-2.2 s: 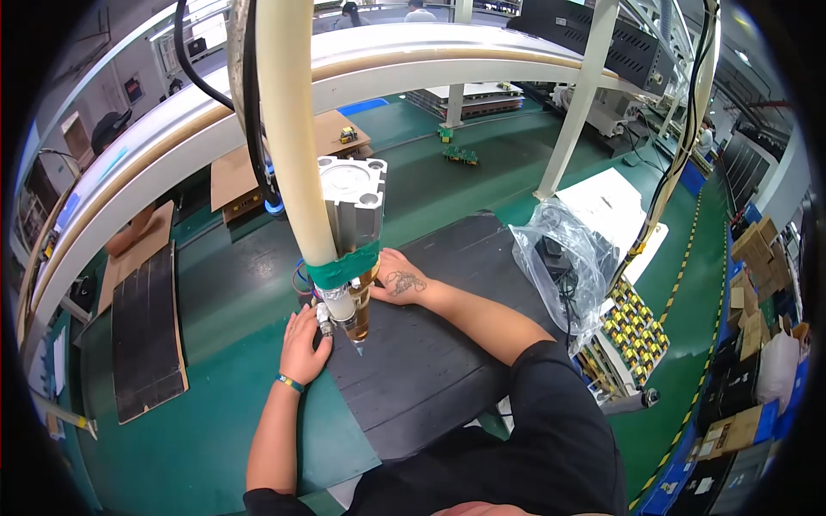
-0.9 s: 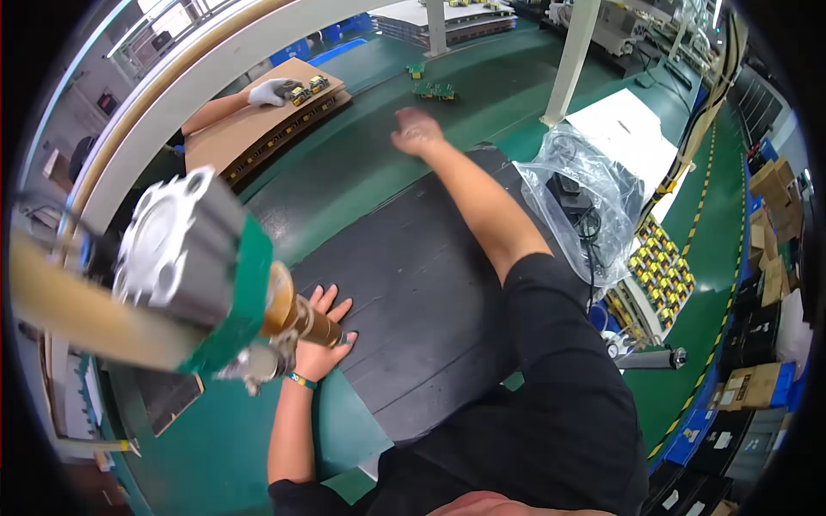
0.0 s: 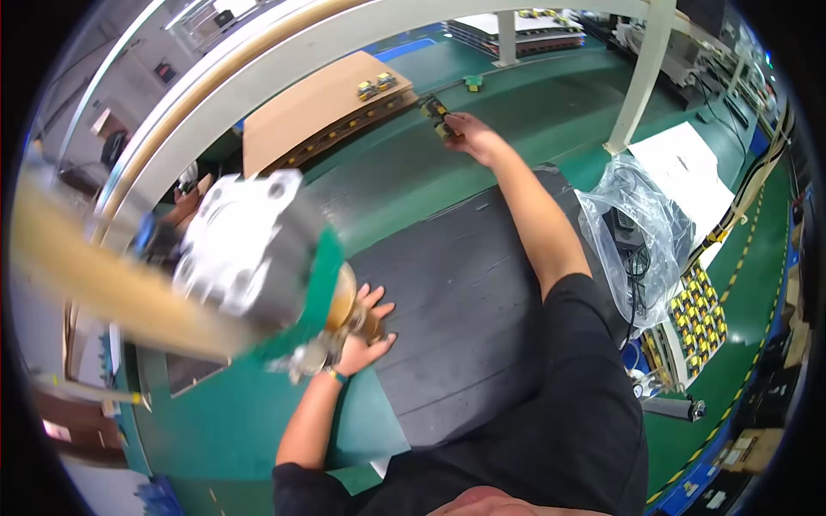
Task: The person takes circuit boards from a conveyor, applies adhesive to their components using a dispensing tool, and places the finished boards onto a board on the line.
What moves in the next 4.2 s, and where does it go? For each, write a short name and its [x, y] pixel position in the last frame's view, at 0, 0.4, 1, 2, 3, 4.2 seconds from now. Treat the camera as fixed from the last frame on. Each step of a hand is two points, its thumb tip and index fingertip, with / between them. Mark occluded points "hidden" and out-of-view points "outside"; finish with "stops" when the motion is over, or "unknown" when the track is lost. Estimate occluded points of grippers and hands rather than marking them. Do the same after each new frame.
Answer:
hanging adhesive dispenser with green tape: [316, 316] [316, 316] [316, 316] [305, 307] [303, 300] [307, 287]
two-unit circuit board: [439, 117] [290, 332] [252, 379] [348, 368] [356, 368] [344, 367]
left hand: [389, 336]/[388, 305] [350, 312]/[317, 284] [325, 332]/[306, 302] [382, 371]/[364, 326] [386, 372]/[367, 327] [373, 365]/[353, 318]
right hand: [446, 123]/[444, 119] [343, 274]/[333, 256] [381, 252]/[360, 217] [291, 339]/[284, 307] [292, 336]/[287, 309] [298, 317]/[291, 305]

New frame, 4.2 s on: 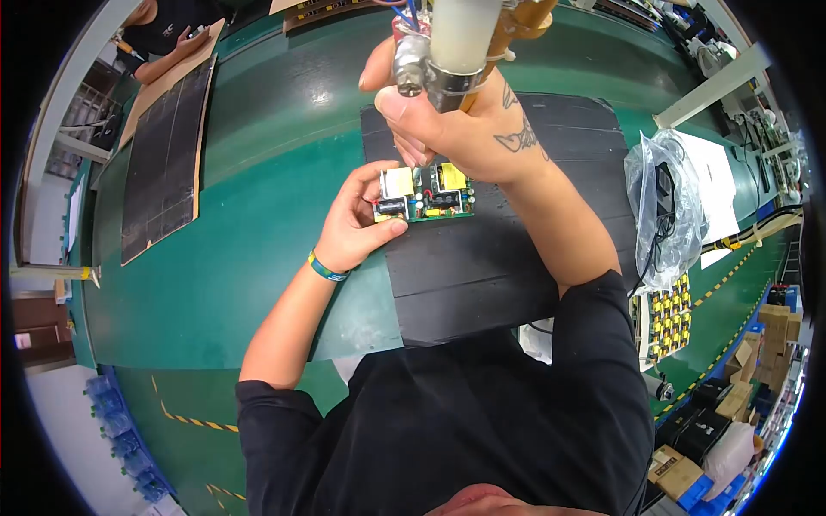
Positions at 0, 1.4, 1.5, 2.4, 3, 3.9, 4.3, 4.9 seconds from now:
hanging adhesive dispenser with green tape: [471, 32] [499, 23] [497, 23] [483, 21] [494, 9] [496, 6] [516, 4] [495, 16]
two-unit circuit board: [423, 193] [406, 183] [406, 182] [401, 177] stops
left hand: [406, 225]/[392, 161] [392, 213]/[376, 152] [392, 213]/[375, 152] unknown
right hand: [380, 99]/[369, 83] [387, 88]/[391, 87] [387, 88]/[389, 87] [397, 77]/[392, 66] [416, 62]/[413, 53] [418, 53]/[413, 58] [403, 64]/[411, 70] [386, 83]/[372, 62]

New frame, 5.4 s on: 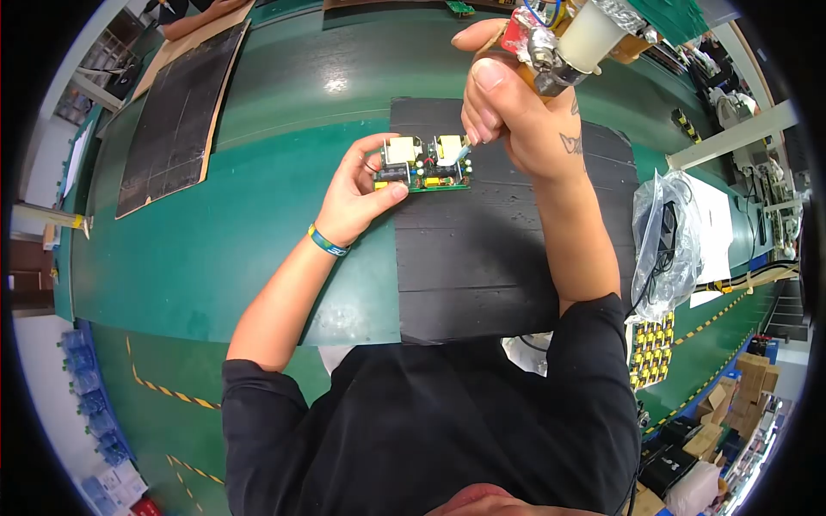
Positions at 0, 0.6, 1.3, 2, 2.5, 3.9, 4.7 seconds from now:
hanging adhesive dispenser with green tape: [590, 39] [560, 66] [561, 60] [567, 22] [551, 13] [559, 33] [582, 74]
two-unit circuit board: [423, 164] [440, 187] [438, 183] [198, 96] [204, 70] hidden hidden
single-unit circuit board: [461, 8] [461, 8] [461, 8] [461, 8] [461, 8] [459, 153] [400, 183]
left hand: [407, 187]/[397, 135] [434, 210]/[426, 158] [430, 207]/[421, 155] [209, 98]/[189, 96] [209, 80]/[191, 78] [423, 176]/[418, 130] [440, 217]/[425, 160]
right hand: [473, 64]/[451, 43] [429, 106]/[414, 71] [432, 96]/[423, 69] [471, 57]/[455, 29] [470, 44]/[469, 29] [483, 55]/[467, 38] [447, 104]/[420, 70]

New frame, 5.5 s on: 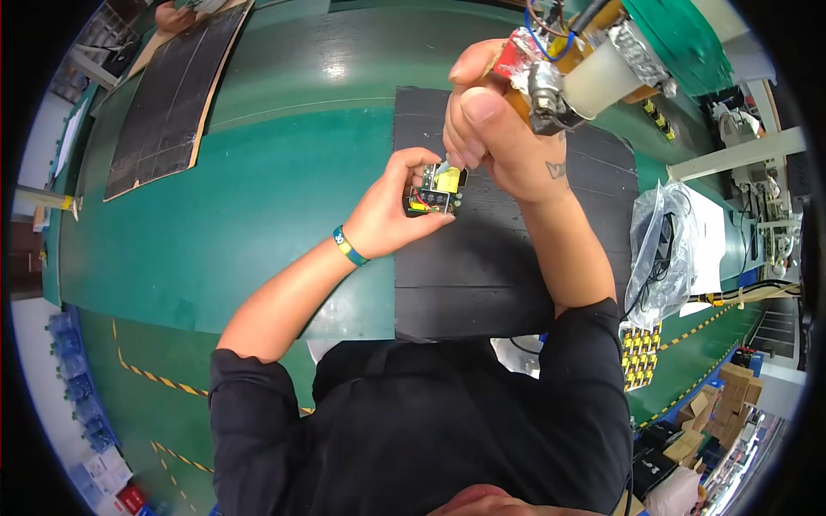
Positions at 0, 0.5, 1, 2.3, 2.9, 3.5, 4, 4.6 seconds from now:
hanging adhesive dispenser with green tape: [596, 77] [616, 78] hidden [638, 63] [628, 86] [614, 84] [610, 47] outside
single-unit circuit board: [436, 190] [437, 192] [427, 179] [425, 180] [430, 180] [427, 179] [425, 166] [173, 130]
left hand: [449, 221]/[434, 159] [448, 220]/[434, 160] [441, 208]/[423, 150] [441, 208]/[419, 150] [445, 207]/[426, 151] [445, 206]/[427, 150] [437, 191]/[411, 135] [172, 127]/[150, 138]

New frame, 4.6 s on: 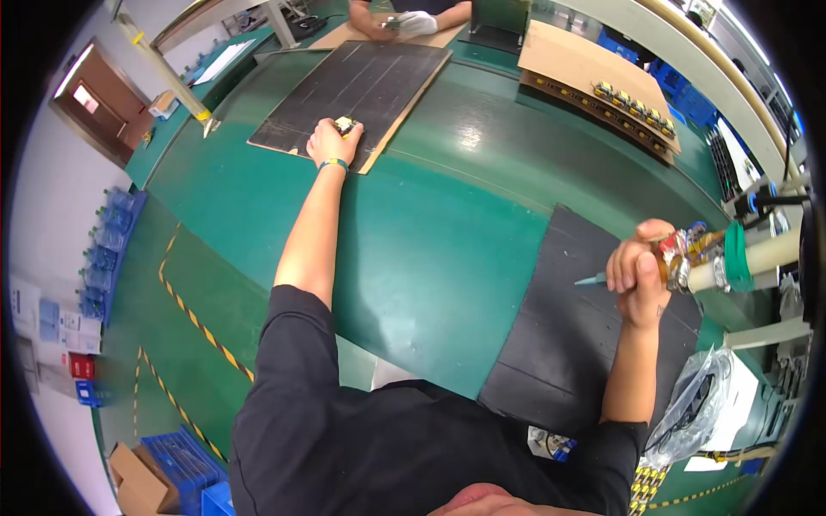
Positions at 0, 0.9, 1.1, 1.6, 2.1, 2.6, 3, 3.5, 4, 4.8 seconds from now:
hanging adhesive dispenser with green tape: [703, 264] [709, 237] [714, 244] [740, 318] [740, 318] [740, 318] [740, 318] [740, 318] [733, 335] [689, 304]
single-unit circuit board: [345, 126] [363, 65] stops
three-unit circuit board: [728, 301] [728, 301] [728, 301] [728, 301] [691, 281] [648, 261] [613, 246] [580, 264] [569, 307] [570, 321]
left hand: [358, 128]/[331, 123] [407, 102]/[400, 94] [457, 135]/[451, 123] [570, 293]/[587, 275] [568, 284]/[576, 272] [575, 273]/[590, 245] [566, 262]/[570, 214] [535, 252]/[539, 214] [537, 299]/[554, 262] [542, 325]/[563, 289]
right hand: [650, 257]/[641, 224] [661, 243]/[654, 213] [657, 243]/[652, 212] [686, 300]/[670, 242] [685, 237]/[696, 226] [687, 207]/[687, 201] [622, 222]/[603, 215] [613, 277]/[592, 269] [653, 345]/[652, 257] [608, 296]/[604, 245]

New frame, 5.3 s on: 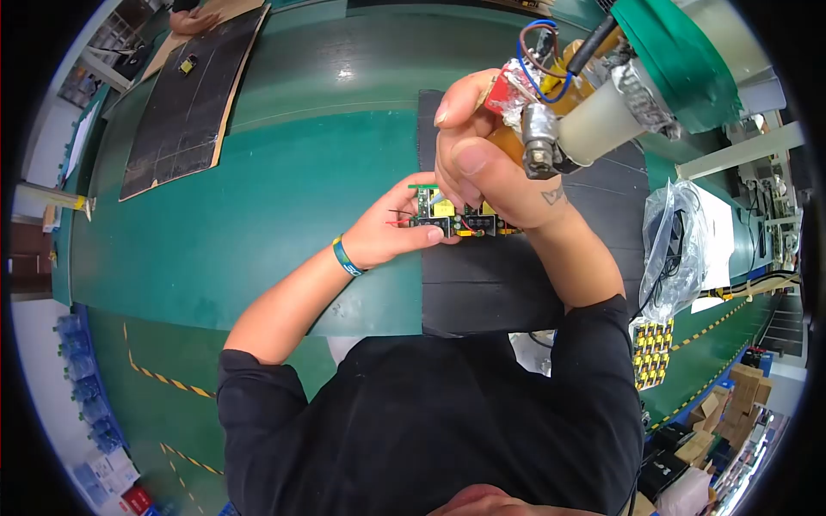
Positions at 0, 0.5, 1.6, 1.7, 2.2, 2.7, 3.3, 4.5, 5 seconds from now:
hanging adhesive dispenser with green tape: [598, 119] [593, 104] [602, 89] [600, 90] [596, 84] [597, 85] [622, 78] [607, 64] [640, 66]
three-unit circuit board: [465, 214] [472, 217] [485, 203] [489, 203] [491, 201] [493, 202] [472, 186] [493, 193] [488, 182]
left hand: [439, 233]/[450, 179] [440, 237]/[452, 183] [432, 213]/[444, 168] [435, 215]/[446, 170] [436, 214]/[448, 168] [439, 217]/[450, 168] [424, 198]/[431, 150] [424, 203]/[434, 156] [410, 189]/[421, 145]
right hand: [455, 150]/[437, 104] [452, 135]/[441, 104] [479, 111]/[459, 79] [474, 114]/[456, 83] [471, 113]/[460, 84] [476, 112]/[458, 80] [495, 102]/[471, 66] [492, 93]/[475, 65] [533, 84]/[514, 75]

